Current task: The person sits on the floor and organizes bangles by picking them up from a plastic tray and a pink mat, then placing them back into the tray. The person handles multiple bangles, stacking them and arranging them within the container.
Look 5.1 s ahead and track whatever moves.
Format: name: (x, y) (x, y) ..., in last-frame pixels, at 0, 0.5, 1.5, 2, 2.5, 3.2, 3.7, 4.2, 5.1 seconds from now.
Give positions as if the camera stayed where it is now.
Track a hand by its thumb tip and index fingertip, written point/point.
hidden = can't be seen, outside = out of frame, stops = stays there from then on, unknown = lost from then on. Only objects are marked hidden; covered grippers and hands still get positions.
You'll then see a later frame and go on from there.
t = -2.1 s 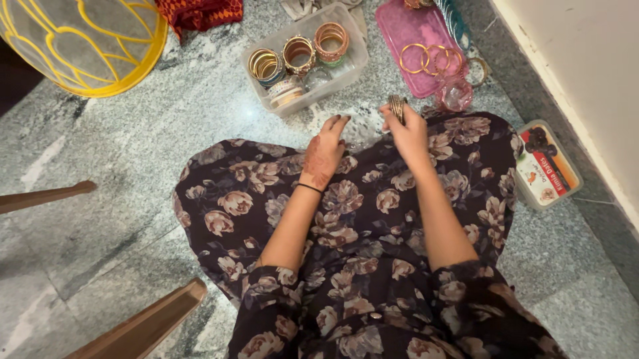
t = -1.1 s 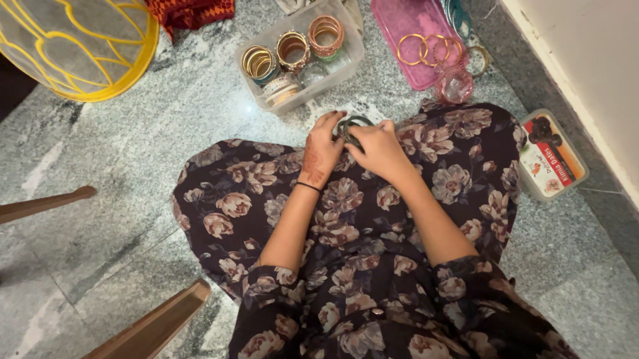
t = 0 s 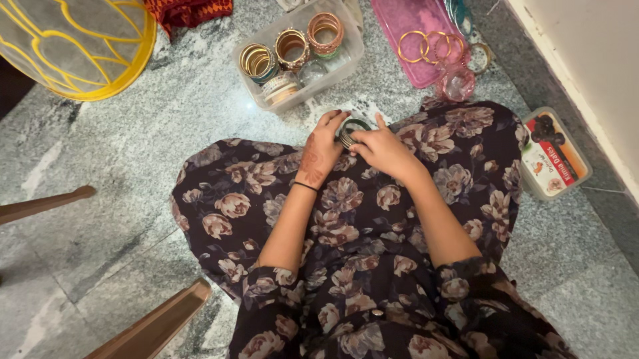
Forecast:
dark green and gold bangle stack: (352, 133) (350, 137) (351, 125) (350, 128) (354, 118) (371, 109) (356, 120) (352, 121) (341, 112)
small clear plastic bag: (354, 107) (354, 107) (328, 110) (335, 112) (354, 116) (362, 110) (360, 120) (357, 122) (345, 113)
left hand: (344, 140)/(348, 112) (341, 140)/(348, 113) (326, 115)/(303, 104) (344, 123)/(321, 106) (363, 157)/(322, 81) (356, 140)/(334, 86) (355, 146)/(359, 105) (366, 155)/(365, 111) (359, 143)/(367, 130)
right hand: (353, 148)/(354, 141) (352, 149)/(354, 144) (347, 129)/(347, 116) (353, 130)/(351, 116) (368, 115)/(363, 106) (380, 110)/(381, 101) (356, 133)/(350, 121) (361, 130)/(358, 129) (356, 122)/(349, 110)

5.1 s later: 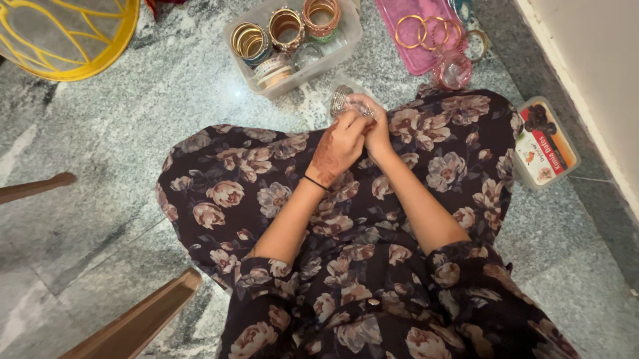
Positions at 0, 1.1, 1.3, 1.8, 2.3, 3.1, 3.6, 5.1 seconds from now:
dark green and gold bangle stack: (341, 102) (344, 97) (336, 108) (333, 117) (336, 115) (324, 118) (320, 113) (313, 108)
small clear plastic bag: (349, 102) (356, 105) (344, 113) (341, 120) (344, 118) (328, 111) (330, 104) (318, 102)
left hand: (361, 134)/(370, 120) (349, 121)/(348, 107) (319, 88)/(324, 77) (319, 91)/(347, 100) (327, 92)/(355, 105) (311, 92)/(340, 89) (309, 94)/(337, 86) (297, 93)/(320, 87)
right hand: (356, 113)/(350, 100) (349, 122)/(348, 114) (337, 132)/(341, 122) (335, 144)/(337, 126) (342, 144)/(337, 121) (337, 137)/(336, 138) (327, 146)/(307, 106) (326, 143)/(322, 129)

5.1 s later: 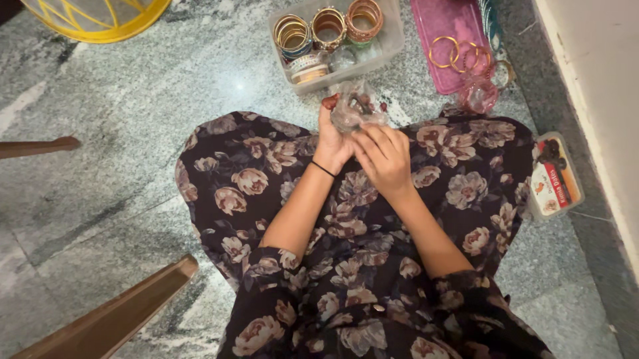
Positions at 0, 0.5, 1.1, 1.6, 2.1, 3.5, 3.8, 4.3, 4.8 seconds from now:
dark green and gold bangle stack: (348, 113) (356, 115) (356, 115) (371, 113) (373, 114) (390, 125) stops
small clear plastic bag: (354, 108) (362, 110) (361, 112) (375, 106) (377, 107) (391, 120) stops
left hand: (332, 96)/(356, 93) (344, 104)/(365, 94) (343, 104)/(364, 97) (363, 110)/(375, 95) (371, 119)/(368, 90) (379, 128)/(381, 106) (373, 119)/(384, 106) (367, 130)/(392, 94) (381, 138)/(389, 94)
right hand: (359, 149)/(360, 135) (369, 142)/(362, 128) (354, 147)/(357, 131) (375, 134)/(377, 125) (380, 135)/(382, 120) (384, 152)/(402, 126) (385, 138)/(392, 124) (381, 140)/(394, 134) (375, 151)/(399, 119)

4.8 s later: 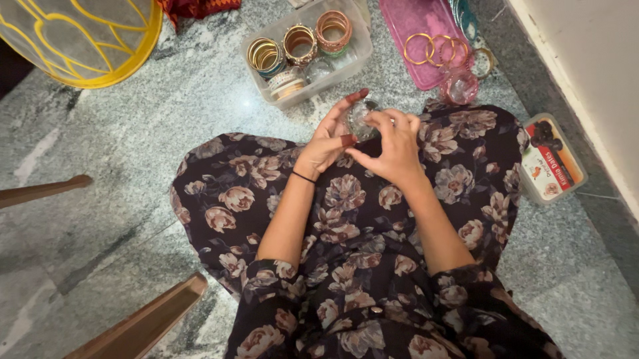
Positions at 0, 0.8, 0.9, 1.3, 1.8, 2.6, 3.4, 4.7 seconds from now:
dark green and gold bangle stack: (363, 120) (362, 121) (359, 122) (370, 117) (375, 124) (350, 127) (343, 115) (310, 56)
small clear plastic bag: (362, 119) (362, 119) (359, 121) (369, 116) (373, 124) (350, 126) (342, 114) (310, 56)
left hand: (355, 138)/(358, 94) (354, 141)/(363, 101) (343, 131)/(359, 101) (353, 119)/(354, 101) (361, 128)/(361, 114) (341, 127)/(355, 104) (343, 117)/(347, 97) (344, 98)/(360, 99)
right hand: (353, 151)/(370, 118) (349, 138)/(362, 121) (351, 139)/(365, 118) (366, 127)/(373, 110) (398, 125)/(384, 109) (350, 147)/(357, 108) (336, 142)/(341, 127) (305, 71)/(311, 31)

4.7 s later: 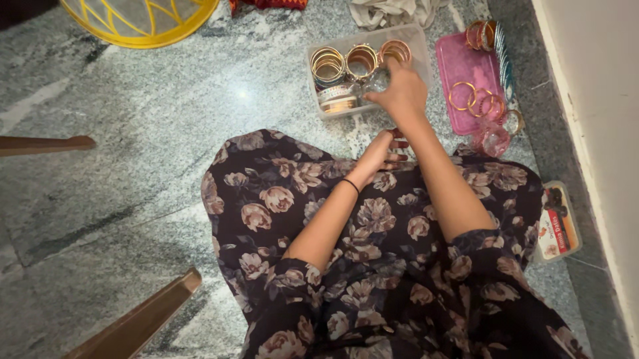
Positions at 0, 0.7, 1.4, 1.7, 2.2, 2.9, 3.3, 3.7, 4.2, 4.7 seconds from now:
left hand: (392, 132)/(402, 135) (395, 135)/(403, 134) (368, 116)/(379, 114) (364, 114)/(378, 113) stops
right hand: (367, 98)/(385, 63) (368, 103)/(381, 71) (375, 95)/(387, 74) (367, 94)/(388, 76) (366, 104)/(384, 79) (369, 102)/(385, 75) (368, 104)/(384, 79) (363, 102)/(391, 65) (363, 104)/(385, 67) (361, 103)/(382, 68)

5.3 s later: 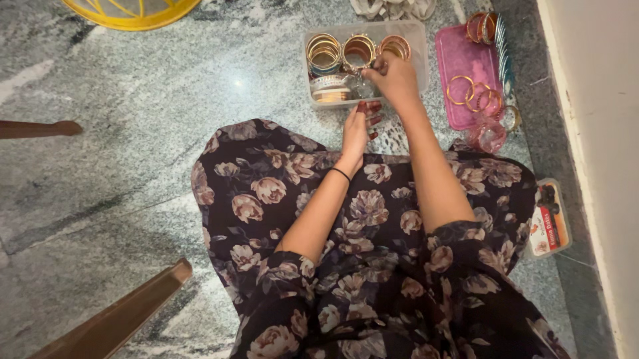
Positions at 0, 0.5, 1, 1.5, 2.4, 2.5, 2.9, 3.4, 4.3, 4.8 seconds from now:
ornate gold bangle stack: (358, 53) (358, 53) (358, 53) (358, 53) (361, 55) (360, 54) (362, 54) (373, 62) stops
left hand: (361, 103)/(378, 105) (360, 102)/(377, 106) (359, 103)/(375, 106) (359, 103)/(375, 105) (359, 104)/(375, 105) (360, 104)/(376, 106) (360, 104)/(375, 105) (364, 65)/(367, 61) (350, 70)/(352, 68) (346, 71)/(348, 66)
right hand: (362, 77)/(379, 71) (362, 79)/(378, 75) (359, 80)/(376, 76) (384, 69)/(387, 61) (356, 66)/(376, 35) (362, 63)/(376, 37) (363, 66)/(373, 40) (373, 92)/(374, 75) (377, 87)/(372, 80) (372, 89)/(379, 82)

